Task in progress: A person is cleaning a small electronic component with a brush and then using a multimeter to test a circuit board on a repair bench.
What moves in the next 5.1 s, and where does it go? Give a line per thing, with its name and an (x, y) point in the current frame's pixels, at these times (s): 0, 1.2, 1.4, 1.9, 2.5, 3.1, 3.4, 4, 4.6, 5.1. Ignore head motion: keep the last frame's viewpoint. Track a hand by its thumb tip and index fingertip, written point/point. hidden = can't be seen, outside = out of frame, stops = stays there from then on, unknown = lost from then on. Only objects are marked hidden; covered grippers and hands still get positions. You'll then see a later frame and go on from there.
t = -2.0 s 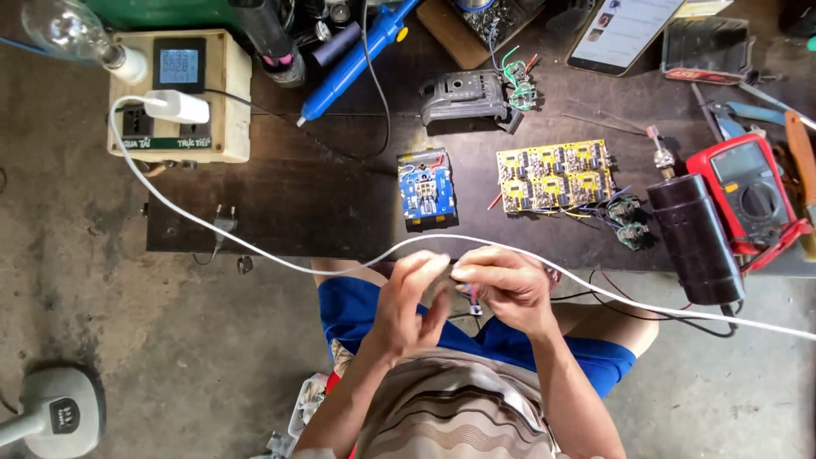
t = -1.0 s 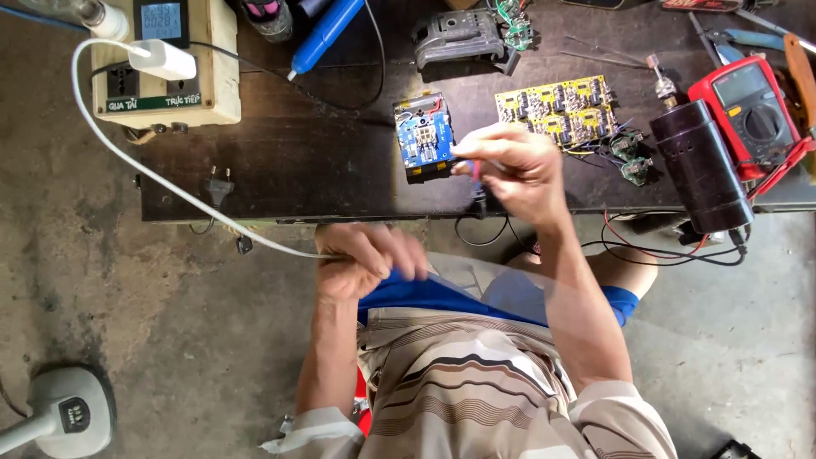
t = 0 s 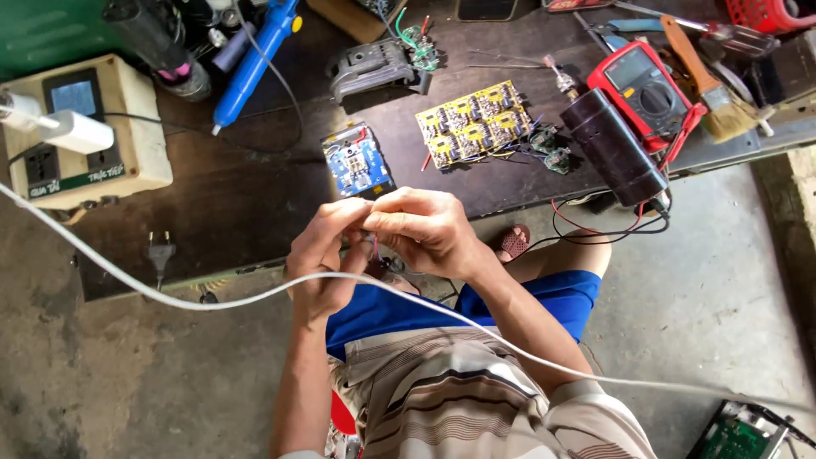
black cylindrical rotary tool: (613, 147) (613, 147) (613, 147) (613, 147) (613, 147) (613, 147) (593, 120) (599, 130) stops
pair of round green circuit boards: (549, 148) (549, 148) (549, 148) (519, 187) (427, 172) stops
yellow circuit board panel: (474, 125) (474, 125) (474, 125) (474, 125) (475, 122) (462, 110) stops
metal tweezers: (506, 60) (506, 60) (506, 60) (506, 60) (506, 60) (506, 60) (506, 60) (506, 60) (539, 107) (540, 100)
black lead with red and blue wires and plugs: (379, 252) (406, 238) (392, 226) (391, 227) (390, 226) (395, 224) stops
left hand: (377, 238)/(370, 207) (399, 246)/(413, 246) (384, 235)/(398, 230) (384, 232)/(398, 226) (384, 236)/(394, 228) (391, 236)/(397, 228) stops
right hand: (373, 233)/(363, 227) (574, 180)/(583, 181) (559, 160)/(586, 145) (523, 200)/(533, 179) (488, 146)/(502, 134) (585, 159)/(630, 104) (567, 130)/(622, 101) (538, 83)/(559, 52) (553, 126)/(555, 146) (539, 135)/(547, 122)

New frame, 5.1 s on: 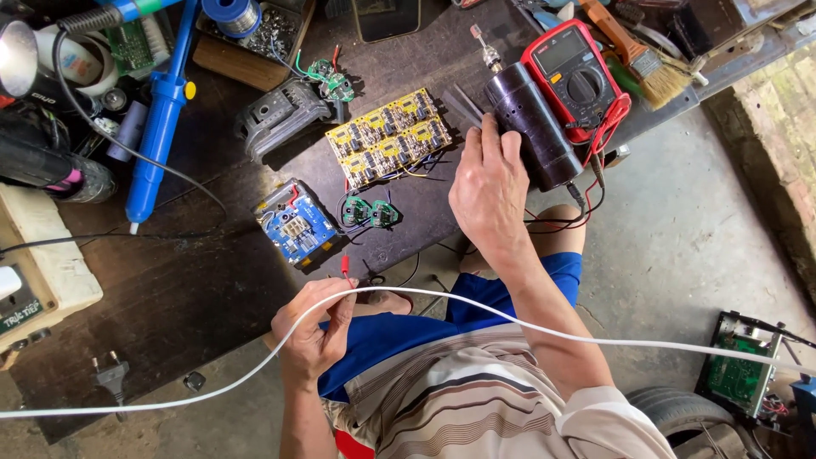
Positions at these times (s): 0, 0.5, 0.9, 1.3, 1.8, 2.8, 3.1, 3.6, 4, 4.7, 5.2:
metal tweezers: (467, 106) (494, 125) stops
black lead with red and blue wires and plugs: (352, 279) (355, 279) (354, 279) (347, 285) (327, 269) (321, 254) (317, 252) stops
left hand: (355, 296)/(356, 286) (355, 294)/(357, 284) (356, 294)/(360, 286) (341, 298)/(351, 296) (298, 271)/(315, 256) (294, 262)/(283, 250) (282, 266)/(280, 255) (281, 266)/(279, 251) (278, 268)/(279, 264) (276, 268)/(274, 257) (278, 265)/(275, 256)
right hand: (473, 146)/(478, 131) (448, 168)/(463, 139) (450, 172)/(472, 147) (389, 257)/(384, 242) (342, 253)/(320, 245) (323, 232)/(316, 222) (321, 224)/(313, 216) stops

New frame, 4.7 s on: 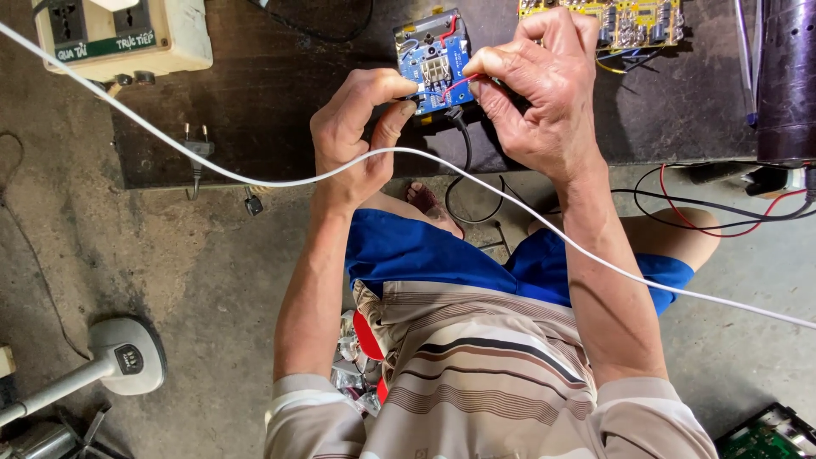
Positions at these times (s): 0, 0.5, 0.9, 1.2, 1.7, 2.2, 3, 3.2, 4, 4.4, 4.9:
left hand: (407, 102)/(412, 87) (411, 100)/(412, 87) (412, 100)/(411, 89) (410, 100)/(412, 90) (410, 100)/(413, 92) (411, 100)/(414, 92) (412, 100)/(415, 91) (411, 99)/(414, 91) (413, 93)/(416, 90) (415, 92)/(413, 89) (402, 100)/(391, 91)

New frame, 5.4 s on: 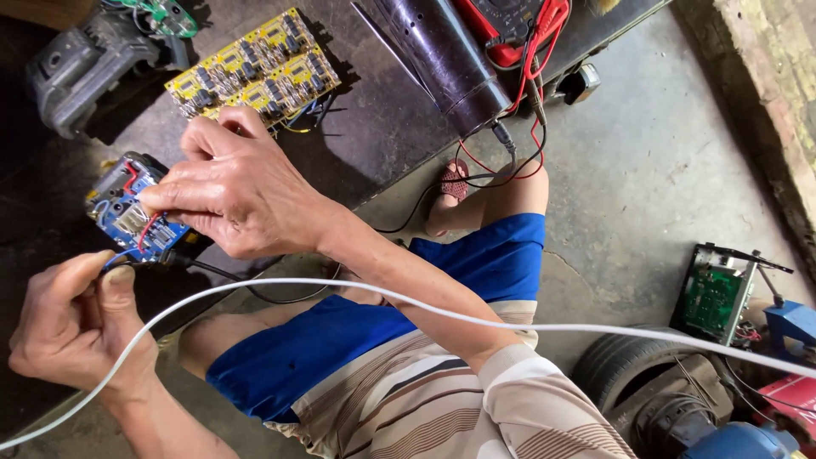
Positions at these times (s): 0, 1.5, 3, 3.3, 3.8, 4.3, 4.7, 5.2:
black lead with red and blue wires and plugs: (153, 242) (181, 243) (200, 235) (202, 237) (202, 235) (201, 236) (190, 244) (189, 246)
right hand: (160, 214)/(145, 204) (131, 223)/(118, 224) (156, 217)/(144, 214) (153, 215)/(147, 218) (155, 215)/(150, 215) (152, 214)/(146, 214) (136, 216)/(135, 210) (128, 219)/(135, 216)

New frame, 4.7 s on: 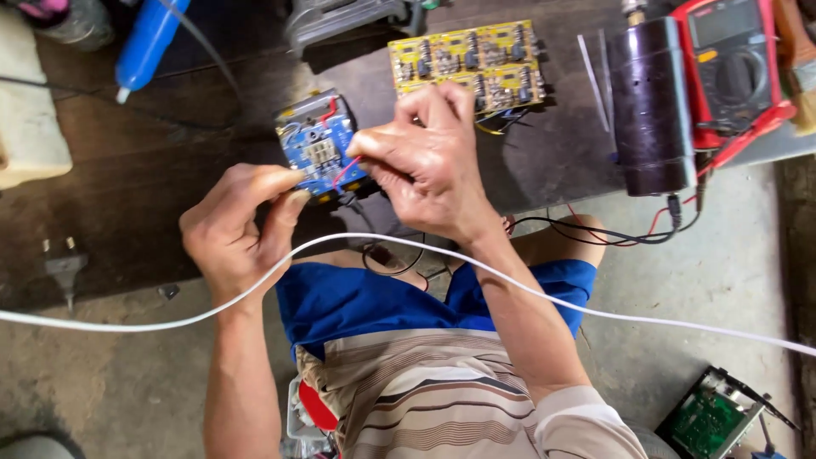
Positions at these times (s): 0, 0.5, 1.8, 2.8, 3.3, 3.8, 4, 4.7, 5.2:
red digital multimeter: (729, 66) (729, 66) (729, 66) (745, 57) outside (813, 183) (752, 211) outside (661, 372)
black lead with red and blue wires and plugs: (343, 189) (342, 191) (485, 215) (532, 209) stops
left hand: (300, 183)/(297, 180) (301, 184)/(297, 178) (402, 231)/(398, 182) (456, 253)/(464, 244) (514, 250)/(512, 236) (531, 275)/(532, 264) (458, 278)/(459, 261) (492, 306)/(493, 288) (655, 422)/(662, 359)
right hand: (348, 150)/(349, 145) (349, 152)/(352, 151) (531, 178)/(503, 191) (736, 93)/(745, 103) outside unknown

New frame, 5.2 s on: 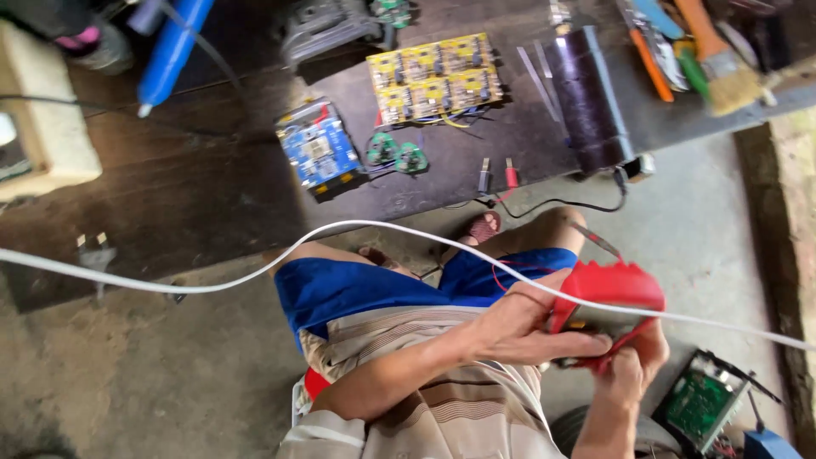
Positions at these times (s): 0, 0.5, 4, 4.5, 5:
red digital multimeter: (607, 312) (493, 256) (238, 208) (259, 195) (207, 188)
left hand: (599, 347)/(607, 301) (458, 324)/(472, 265) (281, 252)/(235, 233) (288, 239)/(268, 228) (256, 244)/(240, 224)
right hand: (626, 336)/(640, 291) (479, 302)/(475, 271) unknown

